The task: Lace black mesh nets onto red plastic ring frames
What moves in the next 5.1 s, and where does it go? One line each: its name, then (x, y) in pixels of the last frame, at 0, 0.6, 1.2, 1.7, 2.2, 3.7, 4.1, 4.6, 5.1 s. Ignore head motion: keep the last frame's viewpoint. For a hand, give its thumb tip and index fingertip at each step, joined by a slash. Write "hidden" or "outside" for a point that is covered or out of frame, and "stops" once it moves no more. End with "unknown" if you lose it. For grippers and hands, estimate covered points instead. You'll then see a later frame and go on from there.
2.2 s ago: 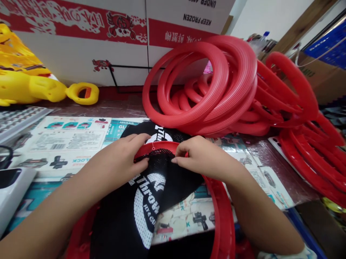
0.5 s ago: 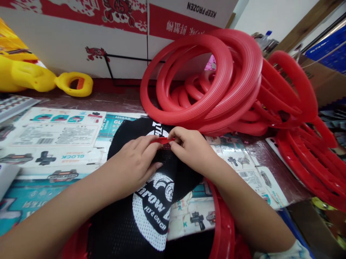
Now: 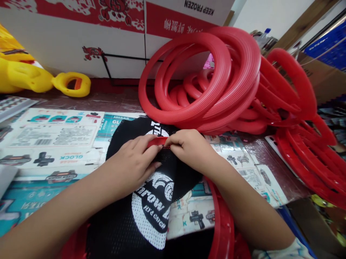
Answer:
black mesh net with Throw Ball logo: (138, 209) (136, 208) (141, 206) (144, 204) (144, 203) (142, 204) (144, 204) stops
red plastic ring frame: (159, 141) (155, 144) (161, 138) (162, 137) (162, 137) (150, 138) (155, 139) (157, 138) (157, 137)
left hand: (158, 161)/(159, 149) (146, 154)/(154, 140) (147, 154)/(157, 146) (151, 154)/(159, 143) (151, 155)/(159, 143) (135, 150)/(142, 135) (147, 150)/(156, 138) (149, 154)/(156, 138) (150, 156)/(156, 138)
right hand: (172, 143)/(165, 147) (169, 164)/(163, 157) (171, 144)/(165, 141) (169, 141)/(169, 145) (168, 138)/(169, 142) (167, 154)/(156, 154) (160, 154)/(156, 140) (166, 149)/(159, 145) (165, 142)/(162, 142)

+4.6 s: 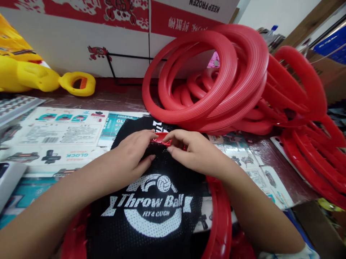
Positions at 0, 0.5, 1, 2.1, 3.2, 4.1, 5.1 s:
left hand: (153, 153)/(160, 138) (153, 156)/(160, 138) (153, 156)/(159, 140) (152, 151)/(157, 135) (158, 152)/(162, 141) (158, 153)/(161, 142) (158, 148)/(160, 143)
right hand: (170, 149)/(162, 145) (169, 142)/(166, 142) (167, 138)/(169, 144) (168, 150)/(169, 146) (176, 141)/(168, 135) (173, 141)/(162, 144) (169, 140)/(158, 143)

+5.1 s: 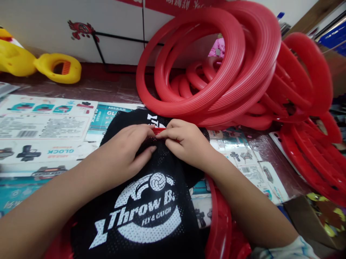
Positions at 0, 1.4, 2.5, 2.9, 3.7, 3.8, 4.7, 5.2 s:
left hand: (154, 144)/(157, 138) (154, 134)/(150, 142) (154, 134)/(154, 138) (153, 140)/(153, 143) (149, 145)/(156, 133) (149, 145)/(161, 133) (147, 148)/(167, 139) (145, 146)/(158, 132)
right hand: (167, 135)/(154, 138) (165, 138)/(165, 140) (164, 140)/(165, 144) (167, 138)/(163, 139) (172, 137)/(164, 124) (172, 136)/(165, 125) (171, 134)/(167, 124) (167, 140)/(178, 142)

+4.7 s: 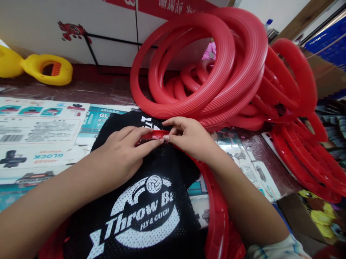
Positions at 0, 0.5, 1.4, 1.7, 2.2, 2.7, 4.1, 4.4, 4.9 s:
left hand: (140, 150)/(161, 140) (139, 148)/(152, 133) (151, 154)/(160, 137) (150, 156)/(160, 139) (149, 156)/(159, 140) (149, 156)/(160, 139) (149, 155)/(165, 141) (148, 156)/(164, 144) (127, 148)/(152, 138)
right hand: (165, 136)/(160, 126) (160, 142)/(172, 143) (169, 138)/(169, 144) (170, 137)/(168, 143) (166, 135)/(167, 141) (163, 134)/(166, 141) (168, 137)/(169, 143) (168, 137)/(169, 143) (155, 157)/(174, 152)

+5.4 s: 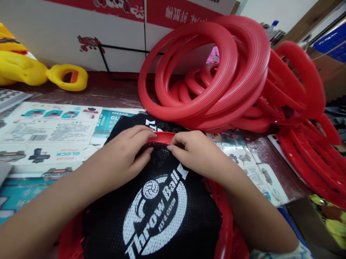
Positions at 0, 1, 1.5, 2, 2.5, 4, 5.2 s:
left hand: (151, 147)/(156, 139) (153, 151)/(164, 142) (153, 151)/(160, 140) (154, 151)/(160, 140) (154, 151)/(160, 141) (161, 163)/(166, 141) (146, 155)/(150, 144)
right hand: (173, 147)/(173, 156) (173, 138)/(173, 143) (175, 139)/(176, 146) (177, 137)/(180, 143) (178, 137)/(181, 143) (175, 138)/(177, 143) (181, 153)/(187, 157)

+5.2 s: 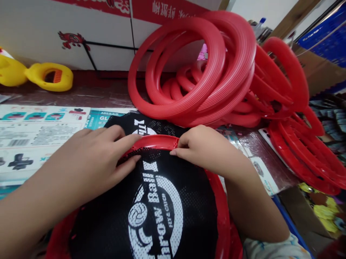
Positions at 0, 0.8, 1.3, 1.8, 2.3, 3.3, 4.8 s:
black mesh net with Throw Ball logo: (149, 210) (148, 212) (150, 210) (151, 208) (152, 208) (141, 213) (143, 204)
red plastic ring frame: (156, 142) (157, 143) (158, 138) (157, 137) (157, 138) (154, 141) (157, 133)
left hand: (137, 153)/(142, 142) (151, 148)/(152, 152) (149, 142)/(146, 149) (147, 141)/(145, 147) (147, 140)/(144, 147) (135, 145)/(134, 153) (149, 135)/(146, 141)
right hand: (174, 150)/(180, 153) (166, 152)/(171, 157) (167, 142)/(171, 148) (166, 139)/(170, 144) (166, 138)/(170, 144) (170, 140)/(174, 147) (167, 137)/(171, 143)

